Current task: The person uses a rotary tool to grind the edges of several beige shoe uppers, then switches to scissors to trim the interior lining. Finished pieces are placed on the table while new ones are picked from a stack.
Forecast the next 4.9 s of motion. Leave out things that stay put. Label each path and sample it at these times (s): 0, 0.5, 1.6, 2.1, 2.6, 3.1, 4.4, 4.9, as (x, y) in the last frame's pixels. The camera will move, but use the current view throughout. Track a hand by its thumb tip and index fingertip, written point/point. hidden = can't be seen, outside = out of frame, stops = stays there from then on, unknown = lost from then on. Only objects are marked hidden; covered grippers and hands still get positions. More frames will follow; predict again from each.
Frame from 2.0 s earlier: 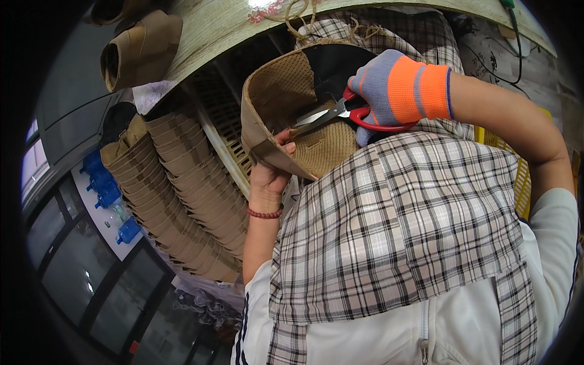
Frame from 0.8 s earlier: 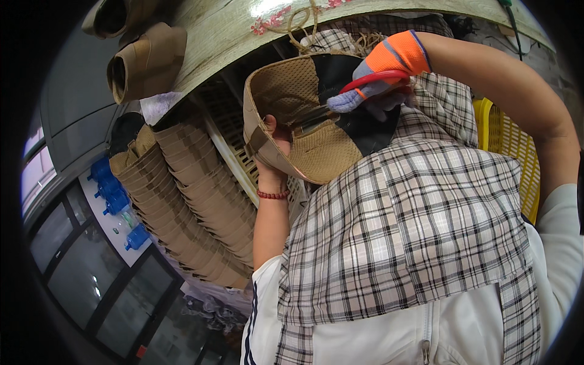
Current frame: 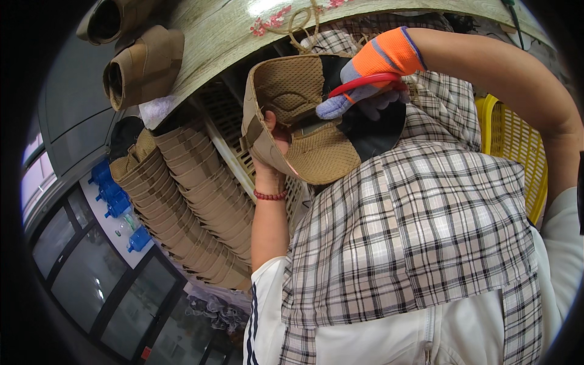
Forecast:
red-handled scissors: (327, 106) (326, 108) (368, 124) (376, 116) (430, 88) (427, 77) (385, 68) (370, 75)
beige shoe upper: (317, 119) (317, 119) (315, 117) (316, 114) (271, 125) outside outside outside
beige shoe upper: (143, 67) (143, 67) (143, 67) (143, 67) (143, 67) (143, 67) (308, 113) (327, 102)
left hand: (269, 111)/(264, 94) (270, 112)/(266, 98) (290, 150)/(284, 129) (291, 146)/(285, 127) (218, 126)/(224, 93) outside (256, 126)/(269, 111) (289, 110)/(290, 101)
right hand: (326, 112)/(383, 118) (349, 110)/(379, 114) (392, 129)/(390, 110) (394, 119)/(392, 101) (423, 103)/(434, 82) (428, 94)/(434, 77) (403, 76)/(396, 53) (390, 78)/(381, 62)

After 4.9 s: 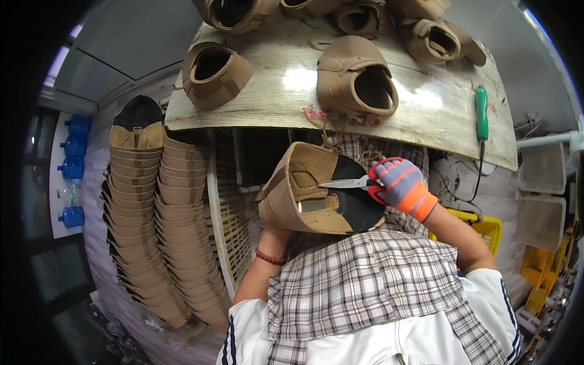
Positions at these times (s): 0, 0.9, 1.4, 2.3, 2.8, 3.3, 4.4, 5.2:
red-handled scissors: (365, 182) (385, 44) (380, 44) (351, 178) (356, 179) (361, 210) (334, 208) (343, 208)
beige shoe upper: (318, 190) hidden hidden (320, 188) (321, 188) (309, 196) (307, 209) (310, 209)
right hand: (377, 189)/(377, 176) (395, 63)/(416, 35) (399, 47)/(404, 25) (365, 179)/(364, 163) (370, 180)/(369, 166) (372, 216)/(372, 199) (351, 208)/(347, 195) (353, 220)/(356, 195)

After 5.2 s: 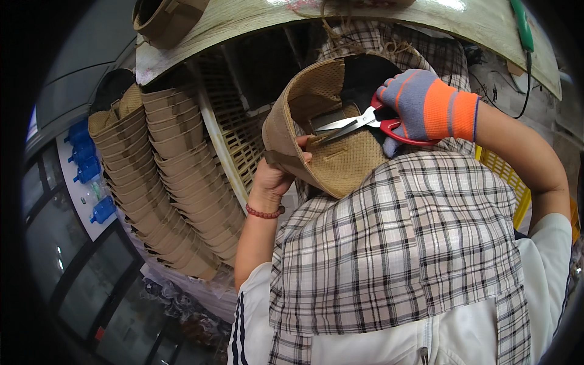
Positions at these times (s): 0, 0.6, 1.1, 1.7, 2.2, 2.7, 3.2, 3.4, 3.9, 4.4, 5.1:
red-handled scissors: (370, 118) (357, 126) (373, 114) (348, 96) (364, 111) (377, 108) (373, 98) (371, 98) (370, 107) (407, 107) (414, 94)
beige shoe upper: (328, 123) (325, 125) (329, 119) (328, 116) (328, 118) (324, 97) (327, 106) (329, 107) (325, 112) outside outside
left hand: (308, 157)/(309, 137) (306, 158)/(306, 138) (292, 140)/(296, 128) (272, 101)/(275, 88) (268, 103)/(277, 89) (286, 80)/(296, 69) (290, 90)/(297, 79) (297, 94)/(299, 80) (283, 95)/(299, 86) outside unknown
right hand: (385, 134)/(385, 100) (377, 140)/(380, 116) (400, 130)/(402, 116) (343, 101)/(398, 119) (380, 119)/(405, 125) (390, 81)/(406, 152) (377, 100)/(405, 125) (374, 99)/(402, 125) (379, 129)/(397, 116) (415, 127)/(411, 125) (423, 109)/(411, 120)

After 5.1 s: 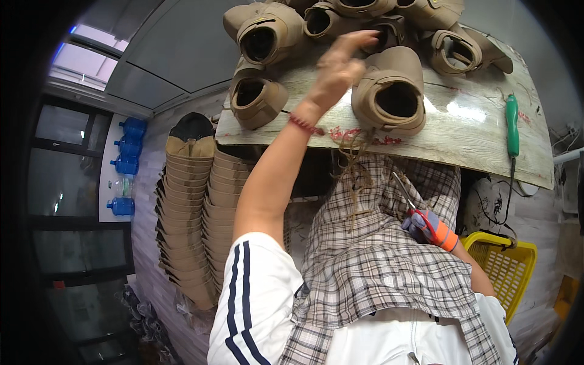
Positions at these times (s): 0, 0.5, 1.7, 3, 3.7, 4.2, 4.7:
red-handled scissors: (412, 207) (413, 210) (385, 199) (403, 193) (389, 201) stops
beige shoe upper: (257, 100) (293, 128) (337, 208) (341, 209) (343, 207) stops
left hand: (358, 62)/(373, 34) (278, 106)/(284, 98) (317, 203)/(324, 196) (318, 209)/(326, 203) (312, 202)/(325, 206) stops
right hand: (414, 219)/(407, 228) (409, 222)/(409, 226) (393, 206)/(395, 190) (409, 199)/(412, 188) (401, 206)/(401, 193) stops

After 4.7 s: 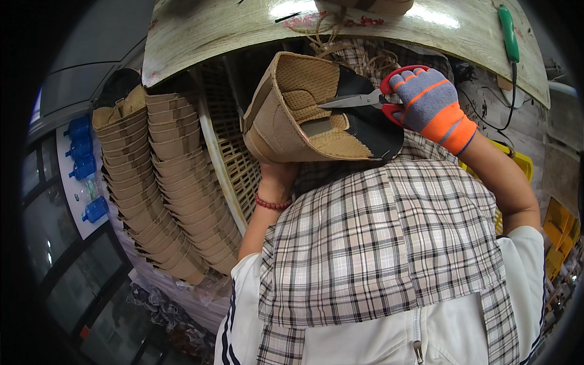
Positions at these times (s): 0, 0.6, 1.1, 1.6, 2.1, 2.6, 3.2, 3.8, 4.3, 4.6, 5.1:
red-handled scissors: (376, 99) (369, 115) (383, 133) (373, 135) (368, 135) (354, 127) (364, 107) (366, 125) (352, 128) (349, 131) (344, 132)
beige shoe upper: (318, 109) (316, 113) (313, 120) (313, 125) stops
left hand: (271, 114)/(286, 113) (285, 116)/(290, 110) (278, 143)/(282, 128) (294, 155)/(283, 137) (292, 154)/(286, 140) (293, 156)/(293, 144) (294, 157)/(297, 144) stops
right hand: (391, 105)/(392, 87) (379, 120)/(388, 108) (394, 143)/(394, 120) (388, 141)/(387, 125) (387, 140)/(384, 123) (372, 128)/(368, 111) (380, 117)/(380, 102) (379, 148)/(384, 115) (366, 144)/(375, 117) (363, 160)/(381, 125) (356, 152)/(370, 127)

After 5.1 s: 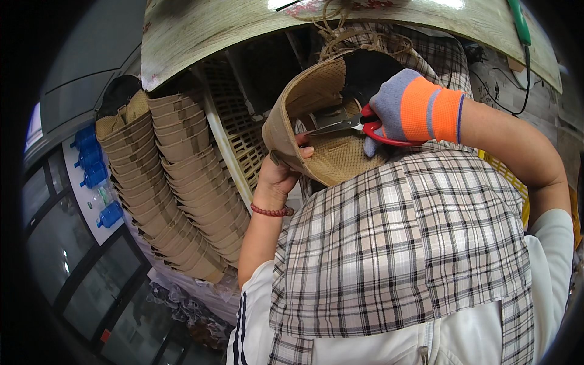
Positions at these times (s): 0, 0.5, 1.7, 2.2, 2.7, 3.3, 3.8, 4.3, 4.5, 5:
red-handled scissors: (357, 121) (377, 109) (349, 95) (399, 108) (384, 106) (381, 98) (393, 110) (405, 109) (409, 104) (414, 94)
beige shoe upper: (328, 117) (329, 118) (329, 109) (329, 109) (329, 106) (330, 112) (323, 123) outside outside outside
left hand: (309, 151)/(309, 135) (308, 151)/(304, 132) (276, 101)/(280, 85) (289, 119)/(288, 109) (296, 90)/(297, 78) (290, 104)/(289, 89) (252, 122)/(266, 105) outside unknown
right hand: (372, 142)/(384, 114) (393, 120)/(406, 109) (361, 110)/(389, 113) (404, 110)/(435, 132) (399, 79)/(412, 143) (395, 116)/(408, 115) (403, 143)/(411, 115) (407, 131)/(414, 118) (407, 123)/(414, 120) (412, 120)/(405, 116)

